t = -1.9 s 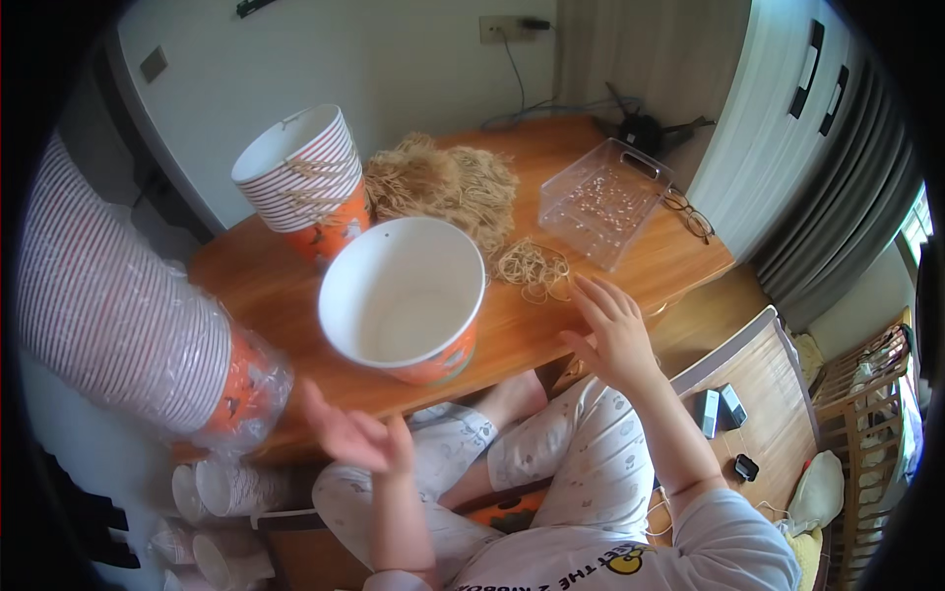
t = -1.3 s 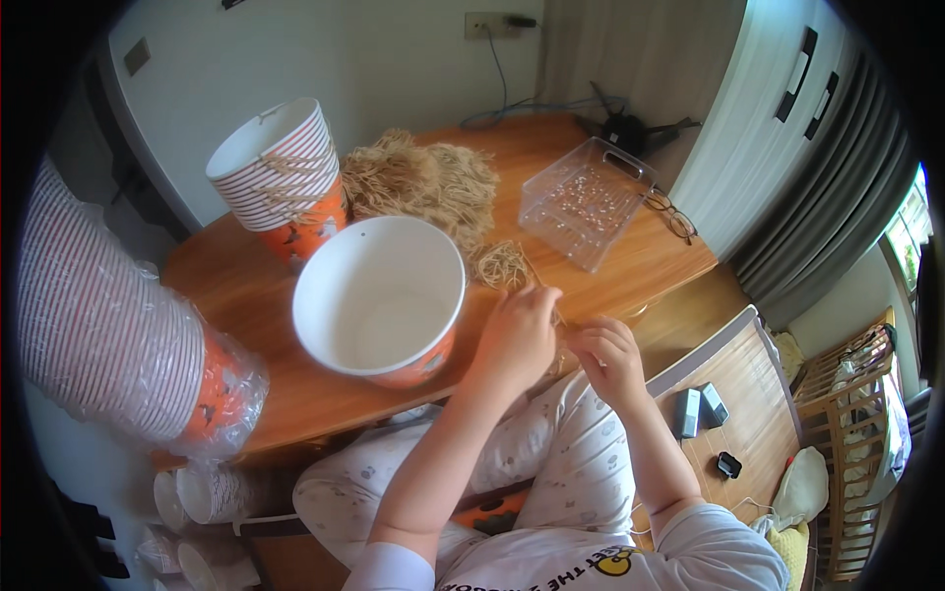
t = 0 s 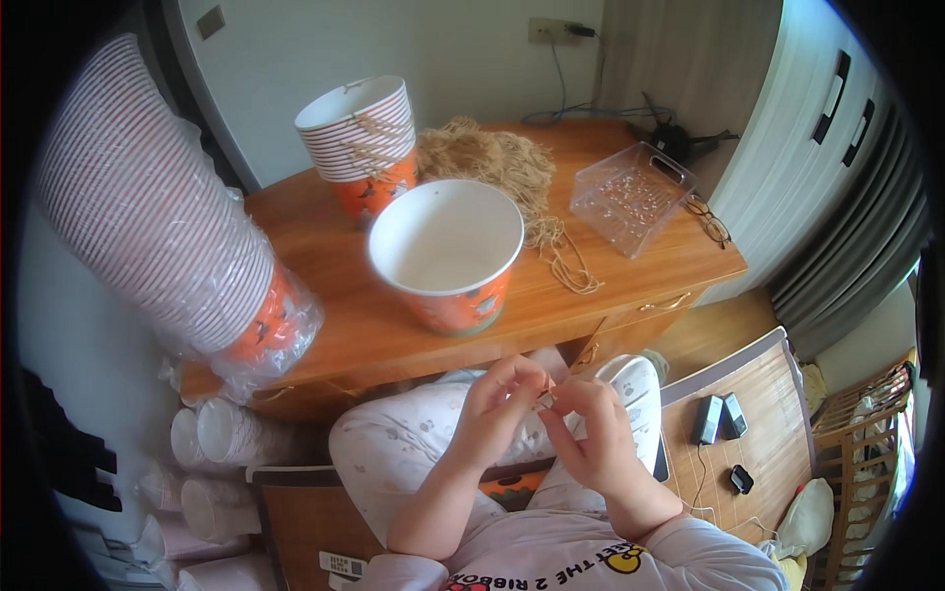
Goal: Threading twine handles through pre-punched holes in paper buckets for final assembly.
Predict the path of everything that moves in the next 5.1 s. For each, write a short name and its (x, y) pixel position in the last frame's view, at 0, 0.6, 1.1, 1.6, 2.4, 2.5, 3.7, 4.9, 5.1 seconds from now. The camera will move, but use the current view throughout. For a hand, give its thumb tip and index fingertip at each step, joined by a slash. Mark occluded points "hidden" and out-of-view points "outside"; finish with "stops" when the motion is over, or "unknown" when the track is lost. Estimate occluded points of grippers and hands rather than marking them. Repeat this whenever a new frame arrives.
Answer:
piece of twine: (546, 399) (569, 399) (506, 354) (500, 357) (507, 373) (508, 377) (454, 307) (463, 329) (460, 330)
left hand: (538, 378)/(546, 384) (533, 385)/(551, 369) (501, 348)/(521, 363) (480, 353)/(505, 368) (495, 377)/(503, 375) (496, 381)/(502, 378) (465, 328)/(462, 334) (462, 340)/(471, 329) (458, 338)/(466, 328)
right hand: (547, 413)/(556, 389) (591, 351)/(608, 337) (495, 388)/(514, 380) (509, 359)/(529, 333) (507, 374)/(531, 321) (507, 375)/(531, 320) (481, 308)/(442, 276) (467, 388)/(486, 345) (465, 389)/(477, 344)

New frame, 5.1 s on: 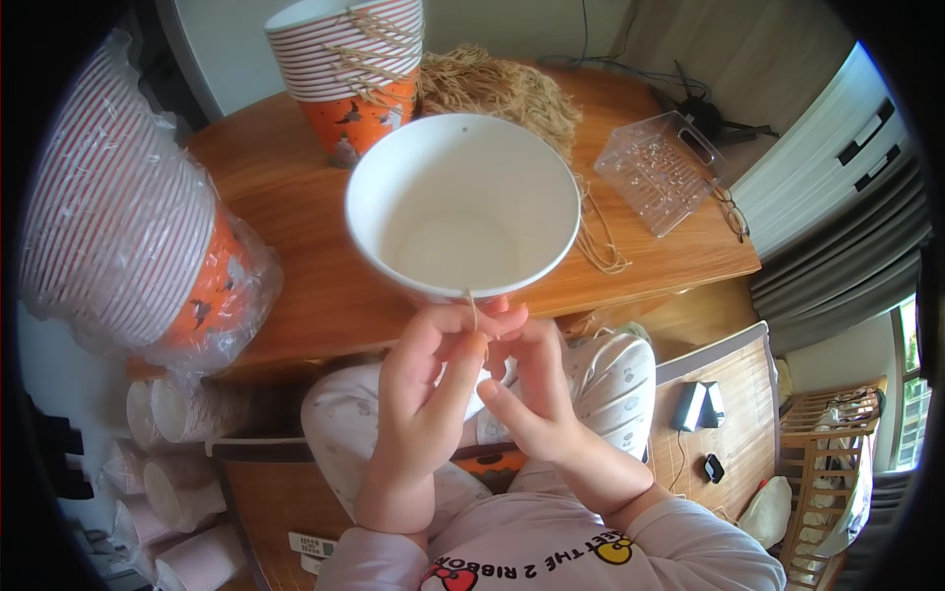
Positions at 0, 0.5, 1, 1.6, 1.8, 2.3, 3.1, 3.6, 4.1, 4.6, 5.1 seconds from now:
orange paper bucket with white interior: (462, 210) (460, 209) (467, 217) (468, 217) (472, 217) (460, 225) (441, 234) stops
piece of twine: (475, 318) (475, 320) (497, 340) (487, 331) (495, 335) (462, 334) (443, 337) (443, 337) (444, 336) (447, 351) (450, 356)
left hand: (479, 336)/(489, 320) (481, 339)/(485, 325) (490, 348)/(491, 338) (487, 355)/(490, 334) (498, 369)/(495, 341) (444, 350)/(429, 339) (436, 353)/(416, 346) (436, 369)/(416, 356) (431, 359)/(417, 351) (432, 367)/(422, 360) (435, 371)/(426, 368)
right hand: (474, 392)/(492, 334) (503, 374)/(507, 367) (505, 418)/(503, 413) (497, 371)/(513, 347) (503, 366)/(513, 351) (473, 346)/(462, 341) (446, 370)/(433, 351) (473, 356)/(447, 338) (460, 354)/(447, 340) (464, 365)/(439, 333) (476, 363)/(444, 337)

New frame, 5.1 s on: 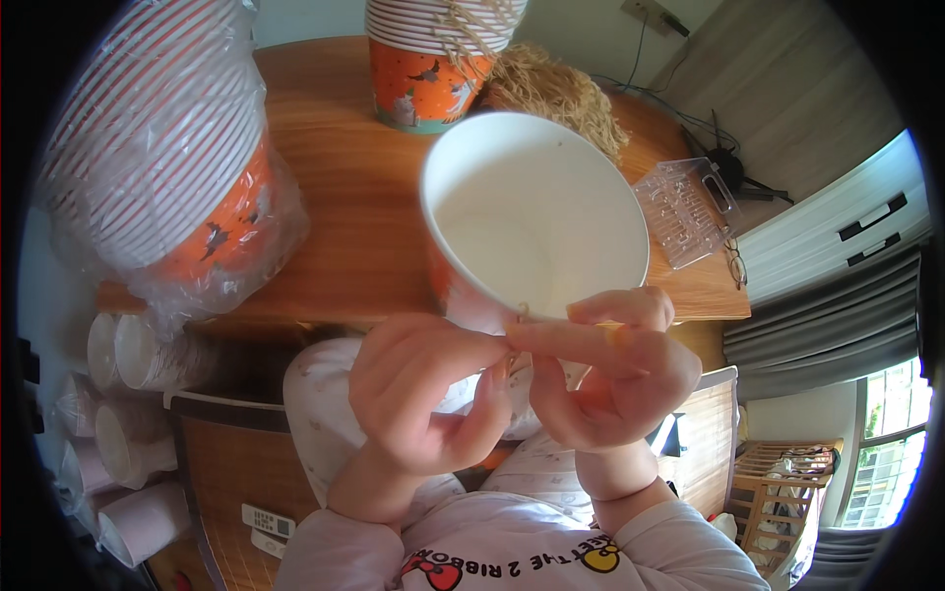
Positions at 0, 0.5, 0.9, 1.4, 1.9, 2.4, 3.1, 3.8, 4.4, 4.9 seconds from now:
piece of twine: (517, 343) (517, 339) (518, 333) (518, 334) (515, 339) (511, 338) (524, 340) (530, 332) stops
left hand: (496, 357)/(495, 352) (494, 355)/(501, 349) (486, 350)/(492, 328) (490, 353)/(493, 342) (492, 355)/(489, 347) (486, 351)/(488, 345) (500, 337)/(502, 323) (523, 344)/(522, 331) (529, 344)/(533, 329) (528, 336)/(535, 333)
right hand: (532, 354)/(523, 322) (528, 340)/(617, 318) (533, 334)/(605, 326) (534, 343)/(541, 321) (530, 356)/(528, 326) (536, 360)/(537, 323) (533, 365)/(561, 339) (531, 350)/(587, 332) (524, 364)/(580, 341) (530, 362)/(586, 344)

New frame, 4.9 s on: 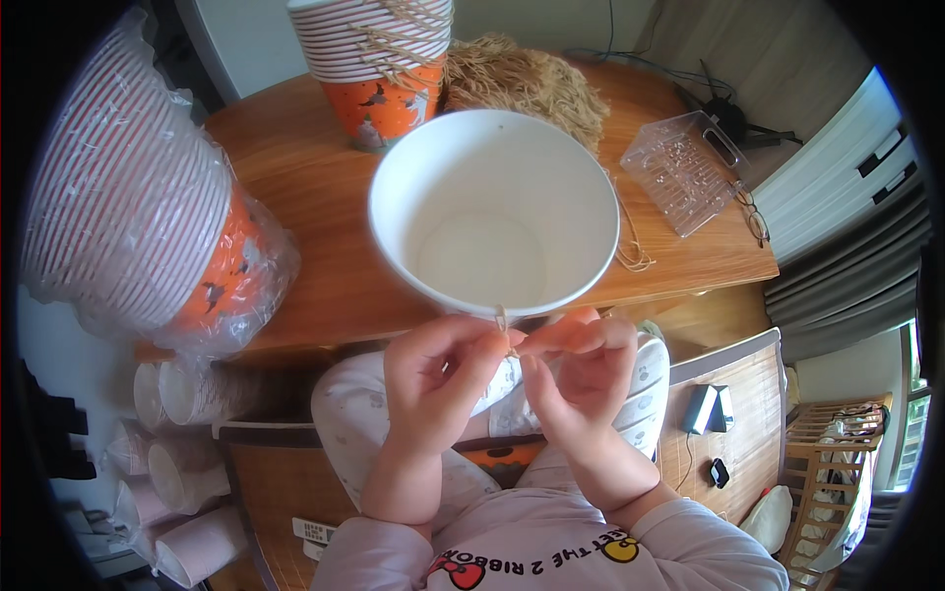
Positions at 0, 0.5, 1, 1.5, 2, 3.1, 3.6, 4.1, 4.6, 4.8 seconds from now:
orange paper bucket with white interior: (493, 216) (495, 218) (495, 216) (491, 217) (502, 261) (542, 241) stops
piece of twine: (505, 334) (507, 356) (500, 372) (520, 393) (642, 445) (612, 271) (572, 295) (619, 293) (643, 282) (642, 279)
left hand: (499, 338)/(508, 333) (491, 365)/(504, 359) (492, 322)/(510, 326) (479, 361)/(392, 334) (468, 381)/(393, 234) (468, 385)/(483, 388) (560, 395)/(604, 349) (506, 369)/(541, 385) (530, 389)/(534, 414) (545, 402)/(541, 425)
right hand: (514, 361)/(568, 337) (496, 396)/(499, 363) (492, 420)/(496, 416) (522, 466)/(515, 445) (711, 506)/(707, 473) (610, 376)/(621, 370) (596, 427)/(597, 404) (650, 359)/(633, 364) (659, 336)/(694, 311) (595, 435)/(630, 409)

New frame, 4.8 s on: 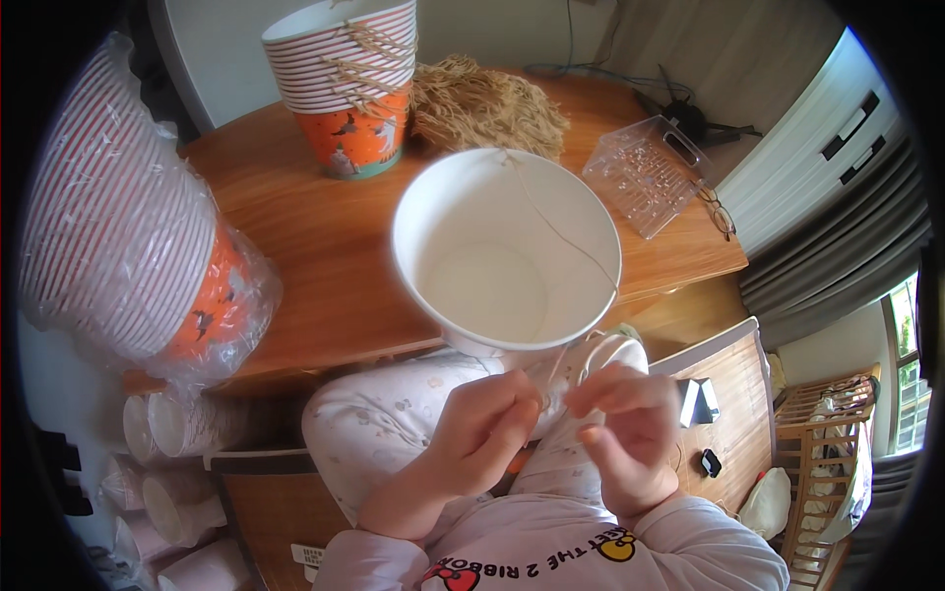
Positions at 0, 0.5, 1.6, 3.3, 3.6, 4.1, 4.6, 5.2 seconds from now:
piece of twine: (607, 281) (607, 276) (604, 261) (606, 270) stops
left hand: (525, 405)/(523, 428) (543, 430)/(545, 435) (510, 370)/(514, 371) (529, 414)/(535, 418) (525, 421)/(524, 415) (533, 416)/(525, 418) (495, 380)/(495, 389) (508, 377)/(507, 383)
right hand: (576, 431)/(606, 403) (556, 430)/(594, 385) (592, 417)/(609, 400) (547, 421)/(568, 396) (536, 417)/(566, 391) (533, 409)/(548, 395) (549, 446)/(571, 387) (552, 428)/(571, 393)

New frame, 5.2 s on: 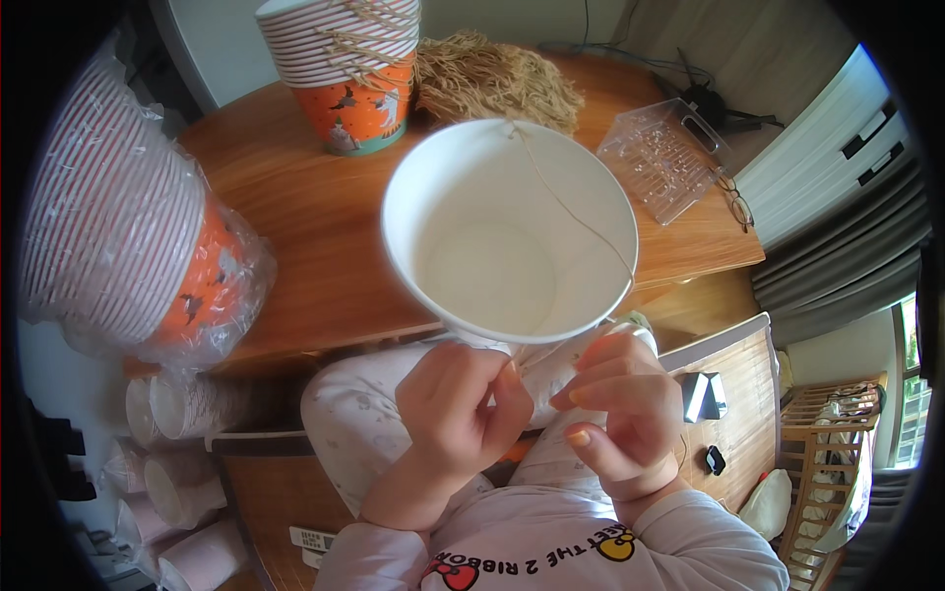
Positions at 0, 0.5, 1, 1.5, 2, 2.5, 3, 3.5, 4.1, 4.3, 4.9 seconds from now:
orange paper bucket with white interior: (509, 233) (509, 234) (509, 233) (490, 231) (496, 232) (501, 234) (514, 237) (505, 221) stops
piece of twine: (619, 254) (618, 254) (618, 254) (532, 164) (531, 156) (552, 239) (607, 248) (606, 243) (607, 259) stops
left hand: (508, 368)/(506, 376) (501, 354)/(491, 371) (500, 349)/(501, 351) (513, 351)/(510, 355) (520, 351)/(510, 355) (507, 383)/(487, 383) (508, 371)/(519, 363) (494, 344)/(493, 333) (501, 361)/(484, 354) (491, 358)/(477, 349) (492, 357)/(481, 348)
right hand: (552, 428)/(575, 392) (556, 418)/(579, 393) (585, 374)/(605, 359) (547, 283)/(501, 261) (535, 318)/(487, 297) (575, 273)/(571, 260) (529, 398)/(544, 390) (518, 383)/(535, 330) (509, 387)/(527, 367) (516, 384)/(533, 361) (508, 387)/(525, 364)

